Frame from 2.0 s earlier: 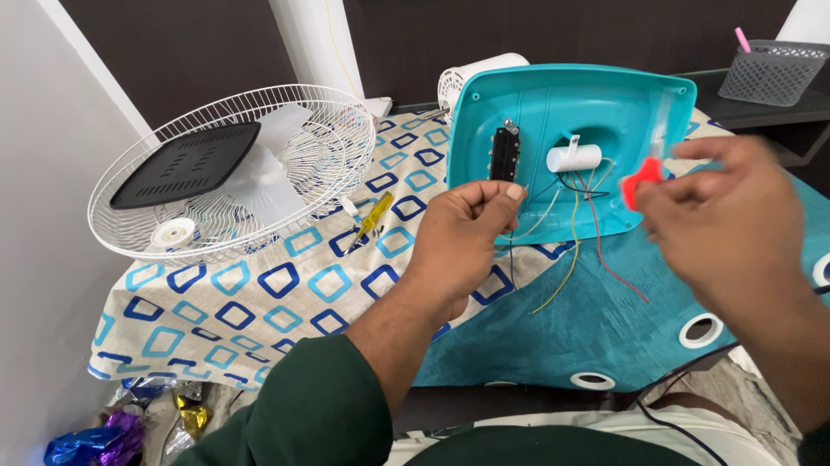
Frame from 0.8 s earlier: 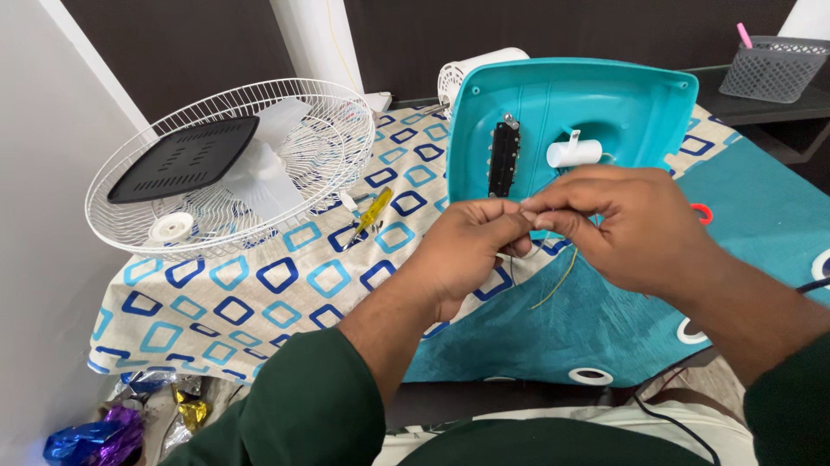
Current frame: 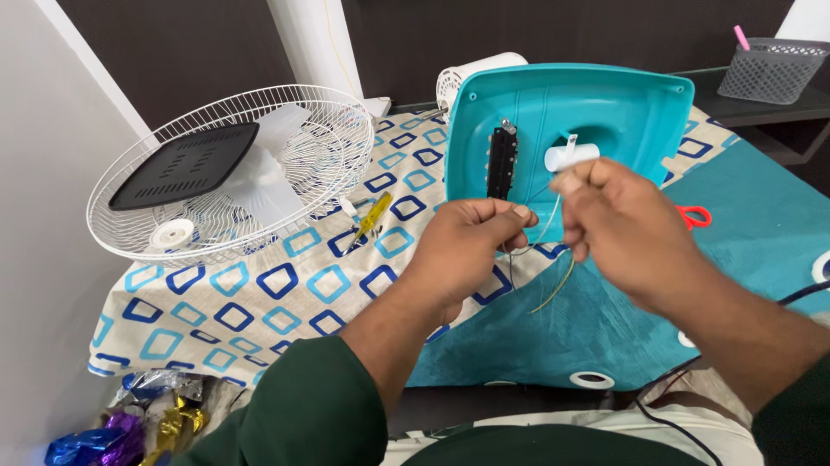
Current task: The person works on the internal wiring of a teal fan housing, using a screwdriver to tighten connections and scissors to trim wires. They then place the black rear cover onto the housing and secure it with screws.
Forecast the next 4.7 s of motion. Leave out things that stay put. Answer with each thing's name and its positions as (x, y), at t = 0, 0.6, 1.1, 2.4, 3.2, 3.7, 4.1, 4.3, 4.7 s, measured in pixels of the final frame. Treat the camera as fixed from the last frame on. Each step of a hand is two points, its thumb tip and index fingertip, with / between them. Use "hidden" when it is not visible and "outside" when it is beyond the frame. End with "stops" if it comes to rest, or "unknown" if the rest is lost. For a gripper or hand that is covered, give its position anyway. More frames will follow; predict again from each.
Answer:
white wire: (550, 220) (547, 233) (536, 242) (543, 241) (513, 230) (518, 215) (518, 226) stops
left hand: (526, 213)/(537, 226) (543, 238)/(541, 240) (526, 214)/(530, 228) (417, 187)/(425, 204) (502, 221)/(503, 241) (506, 230)/(498, 204) (507, 222)/(513, 241) (502, 225)/(486, 231) (525, 228)/(517, 219)
right hand: (568, 189)/(553, 201) (549, 213)/(555, 239) (539, 226)/(539, 229) (527, 218)/(527, 221) (522, 237)/(527, 229) (522, 223)/(527, 226) (531, 231)/(535, 223) (534, 234)/(541, 231) (534, 234)/(540, 228)

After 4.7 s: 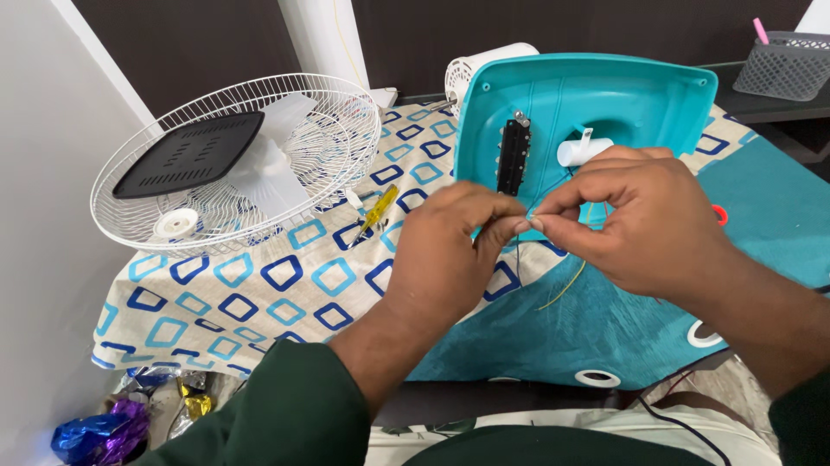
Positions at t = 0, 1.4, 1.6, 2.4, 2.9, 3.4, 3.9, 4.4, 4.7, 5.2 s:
white wire: (529, 219) (529, 183) (527, 184) (523, 180) (517, 184) (538, 219) (533, 219) (531, 210) (532, 211) (523, 188)
left hand: (533, 221)/(524, 212) (417, 147)/(442, 179) (419, 151)/(443, 187) (422, 149)/(443, 188) (423, 149)/(442, 187) (425, 150)/(443, 188) (427, 148)/(442, 188) (430, 150)/(443, 187) stops
right hand: (541, 228)/(548, 222) (537, 192)/(540, 192) (533, 191)/(537, 193) (531, 190)/(538, 194) (526, 185)/(534, 190) (524, 192)/(528, 173) (514, 194)/(518, 172) (532, 186)/(533, 183) (528, 187)/(533, 178) (532, 180)/(530, 186)

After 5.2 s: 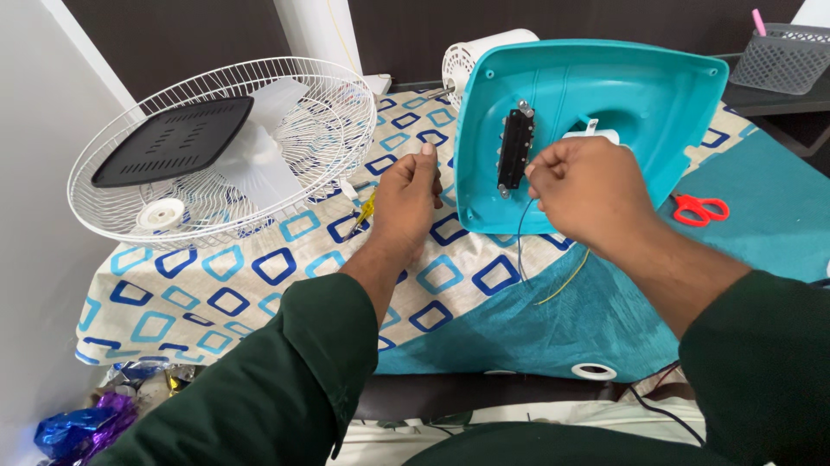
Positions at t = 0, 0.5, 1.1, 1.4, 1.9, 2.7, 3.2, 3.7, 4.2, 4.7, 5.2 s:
white wire: (530, 181) (567, 214) stops
thin black wire: (520, 233) (520, 233) (520, 233) (530, 224) (556, 209) (605, 173) (604, 214) (603, 197) (587, 214) (594, 192) (554, 199)
left hand: (431, 144)/(439, 182) (432, 145)/(439, 180) (524, 241)/(499, 236) (527, 267)/(504, 266) (523, 225)/(525, 218) (559, 181)/(564, 177) (562, 180)/(574, 186) (572, 199)/(571, 205) (552, 188)/(567, 201) (569, 198)/(564, 194) (544, 176)/(538, 188)
right hand: (533, 173)/(530, 179) (610, 146)/(623, 137) (629, 227)/(639, 217) (609, 233)/(624, 219) (560, 210)/(546, 183) (616, 184)/(613, 178) (589, 187)/(582, 152) (579, 169)/(582, 172) (595, 159)/(577, 163) (583, 168)/(590, 205) (552, 198)/(552, 190)

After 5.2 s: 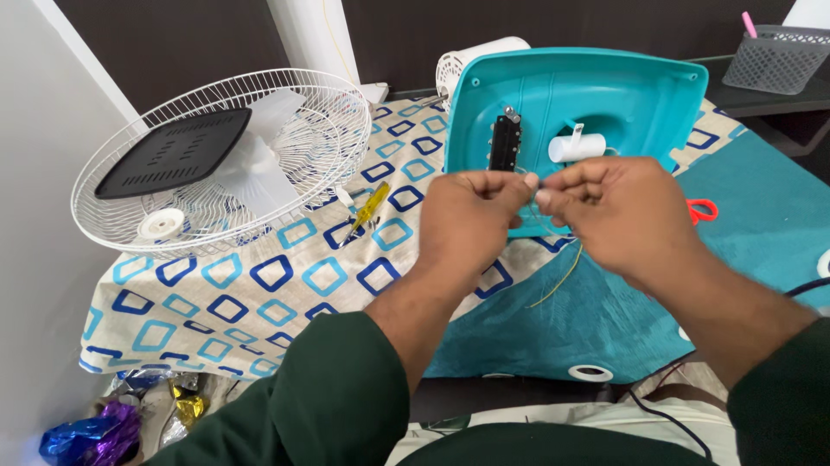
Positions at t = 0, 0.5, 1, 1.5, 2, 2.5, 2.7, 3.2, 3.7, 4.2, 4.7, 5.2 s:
thin black wire: (536, 201) (525, 186) (521, 174) (520, 171) (519, 168) (519, 171) (522, 172) (546, 196) (568, 197) (570, 220) (556, 227) (569, 225)
left hand: (535, 178)/(531, 191) (401, 150)/(426, 181) (415, 162)/(422, 187) (419, 163)/(426, 188) (421, 163)/(426, 187) (421, 164)/(425, 189) (421, 164)/(425, 186) (542, 189)/(553, 193) (566, 200)/(566, 217) (562, 224)/(557, 218) (559, 206)/(557, 217) (564, 203)/(559, 204)
right hand: (544, 200)/(544, 193) (526, 196)/(537, 204) (530, 194)/(537, 201) (523, 184)/(532, 189) (520, 182)/(532, 191) (522, 187)/(530, 192) (526, 185)/(535, 189) (549, 208)/(550, 205) (578, 200)/(564, 175) (577, 213)/(579, 230) (564, 207)/(558, 191) (568, 182)/(583, 190)

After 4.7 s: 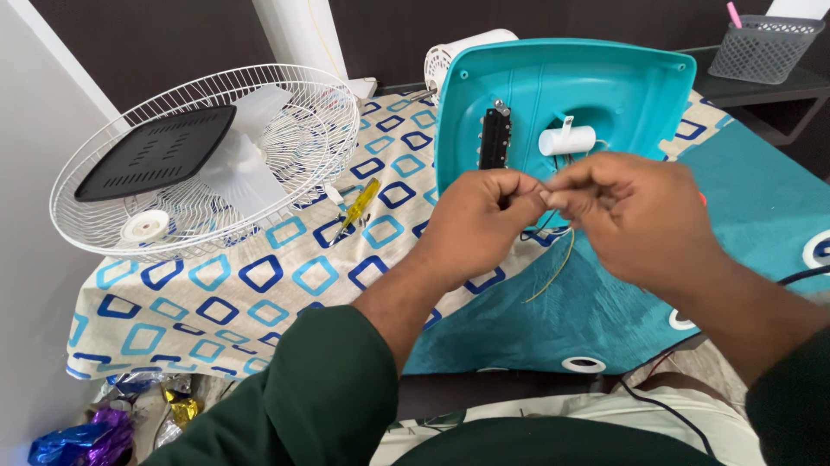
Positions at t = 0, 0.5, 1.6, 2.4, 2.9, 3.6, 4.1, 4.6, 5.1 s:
thin black wire: (545, 221) (558, 219) (532, 208) (511, 173) (512, 169) (512, 168) (509, 167) (509, 166) hidden
left hand: (547, 200)/(546, 211) (553, 197)/(548, 197) (528, 176)/(537, 186) (406, 169)/(419, 163) (397, 167)/(408, 161) stops
right hand: (552, 201)/(547, 185) (557, 175)/(572, 183) (545, 185)/(545, 175) (521, 189)/(534, 195) (523, 188)/(534, 195) (523, 181)/(534, 194) (517, 171)/(530, 180) (511, 170)/(523, 178) (508, 176)/(531, 154)

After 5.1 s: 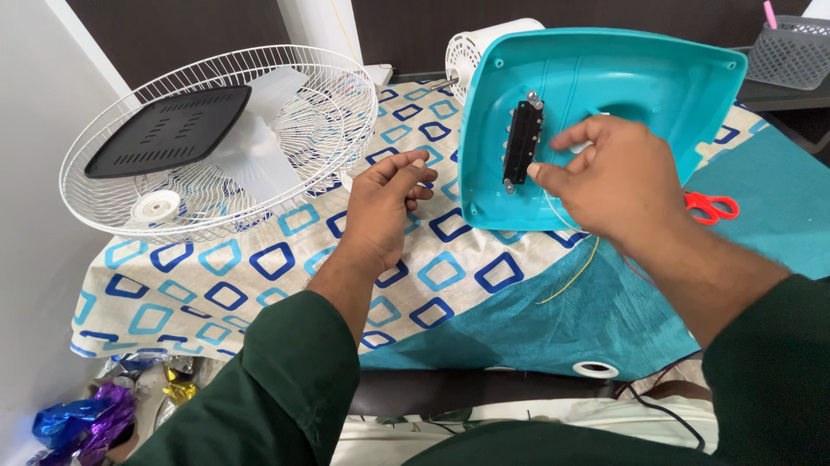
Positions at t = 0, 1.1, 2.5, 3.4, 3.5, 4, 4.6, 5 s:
thin black wire: hidden (534, 157) (573, 169) stops
red wire: hidden hidden (620, 239) (642, 198) (634, 225) (644, 252) (639, 256) (646, 270)
left hand: (421, 163)/(431, 156) (423, 163)/(431, 156) (421, 166)/(431, 155) (630, 264)/(601, 228) (648, 267)/(596, 203) (651, 216)/(655, 227) (647, 199)/(603, 177) (655, 199)/(610, 171)
right hand: (533, 174)/(559, 152) (539, 163)/(542, 163) (646, 198)/(655, 192) (637, 201)/(647, 190) (635, 206)/(643, 194) (632, 234)/(639, 202) (648, 190)/(644, 177) (622, 151)/(618, 167)

